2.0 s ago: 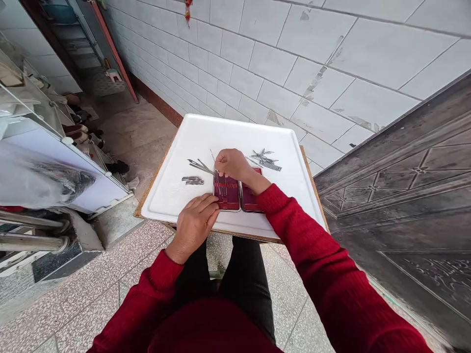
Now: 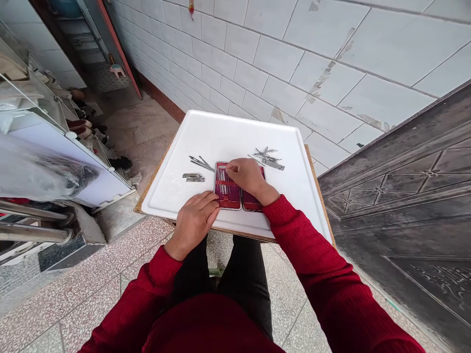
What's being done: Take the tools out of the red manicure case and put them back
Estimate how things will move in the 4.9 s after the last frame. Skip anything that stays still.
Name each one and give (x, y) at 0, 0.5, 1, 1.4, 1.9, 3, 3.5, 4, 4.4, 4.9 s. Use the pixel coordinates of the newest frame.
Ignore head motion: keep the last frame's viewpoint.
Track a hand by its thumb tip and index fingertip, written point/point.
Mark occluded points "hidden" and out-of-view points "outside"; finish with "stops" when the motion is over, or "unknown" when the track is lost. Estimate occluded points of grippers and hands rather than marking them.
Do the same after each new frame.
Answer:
slim metal manicure tool: (206, 163) hidden hidden hidden hidden (230, 165) (231, 173) (230, 177) hidden hidden
right hand: (230, 169)/(226, 174) (211, 162)/(210, 163) (211, 165)/(209, 167) (205, 162)/(202, 163) (202, 165)/(199, 164) (230, 166)/(228, 158) (237, 165)/(228, 166) (235, 169)/(228, 170) (221, 164)/(216, 170) (211, 160)/(209, 161)

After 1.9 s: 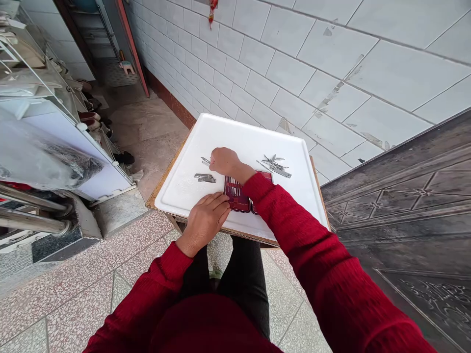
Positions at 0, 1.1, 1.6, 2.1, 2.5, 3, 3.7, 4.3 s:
slim metal manicure tool: hidden (241, 168) (240, 175) (239, 179) hidden hidden hidden hidden
thin metal manicure stick: hidden (216, 162) (216, 162) (216, 162) (216, 162) (215, 161) (221, 156) (244, 168)
right hand: (212, 166)/(210, 165) (241, 169)/(239, 161) (247, 169)/(238, 169) (245, 172)/(238, 173) (233, 166)/(227, 171) (223, 162)/(219, 163) (224, 157)/(222, 160) (243, 169)/(243, 158)

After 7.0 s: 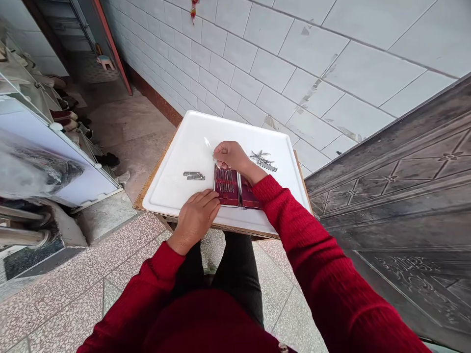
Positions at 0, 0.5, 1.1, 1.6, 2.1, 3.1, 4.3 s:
long pointed metal nail file: (211, 153) (234, 162) (233, 162) (233, 163) (234, 168) (235, 177) hidden
right hand: (215, 159)/(215, 157) (233, 167)/(232, 149) (233, 168)/(231, 147) (233, 170)/(229, 152) (239, 164)/(232, 157) (240, 167)/(230, 167) (200, 178)/(199, 177)

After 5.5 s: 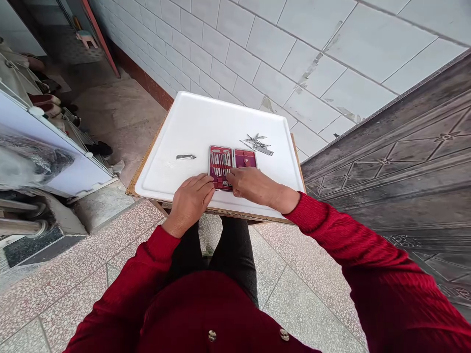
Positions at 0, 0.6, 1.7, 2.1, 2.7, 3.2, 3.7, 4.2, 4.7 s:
silver nail clipper: (186, 157) (186, 157) (183, 158) (185, 156) (227, 177) (221, 181) stops
left hand: (214, 189)/(216, 187) (213, 188)/(218, 182) (211, 189)/(217, 185) (212, 189)/(217, 185) (213, 189)/(218, 184) (213, 189)/(217, 184) (213, 189)/(217, 184) (211, 185)/(216, 180) (216, 165)/(219, 161)
right hand: (236, 187)/(231, 187) (226, 186)/(223, 189) (190, 153)/(191, 157) (193, 161)/(190, 160) (237, 179)/(233, 180) (233, 181)/(230, 181) (222, 179)/(219, 185) (218, 178)/(216, 182) (263, 144)/(259, 148)

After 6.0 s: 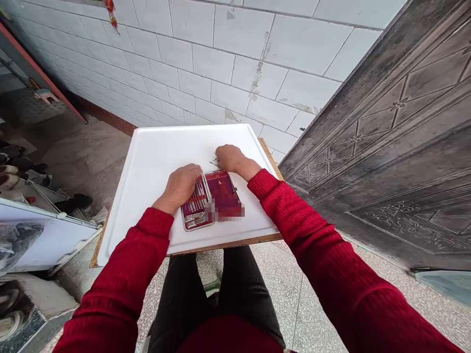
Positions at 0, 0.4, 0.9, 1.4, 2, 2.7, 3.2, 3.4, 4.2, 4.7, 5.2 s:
slender steel cuticle tool: (213, 163) (215, 164) (216, 171) (213, 170) (211, 170) (224, 168) (227, 184) (226, 186) (227, 188) (228, 191) (227, 193)
right hand: (221, 164)/(218, 162) (223, 167)/(222, 168) (224, 171)/(224, 173) (219, 167)/(217, 168) (219, 170)/(217, 170) (217, 170)/(221, 164) (221, 183)/(221, 175) (221, 184)/(223, 178) (228, 179)/(225, 181) (228, 183)/(227, 185) (227, 187)/(224, 189)

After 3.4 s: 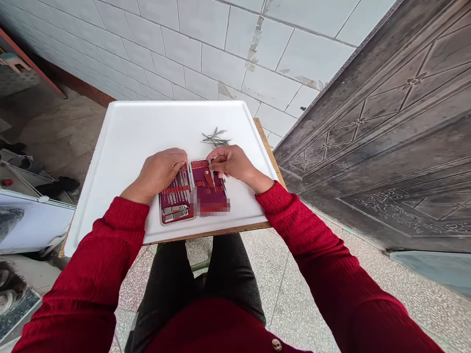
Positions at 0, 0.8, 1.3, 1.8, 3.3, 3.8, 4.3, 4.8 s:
right hand: (206, 170)/(208, 163) (214, 165)/(212, 166) (214, 169)/(213, 171) (214, 173)/(210, 175) (224, 146)/(221, 150) (211, 145)/(212, 151) (211, 152)/(211, 156) (202, 148)/(210, 146)

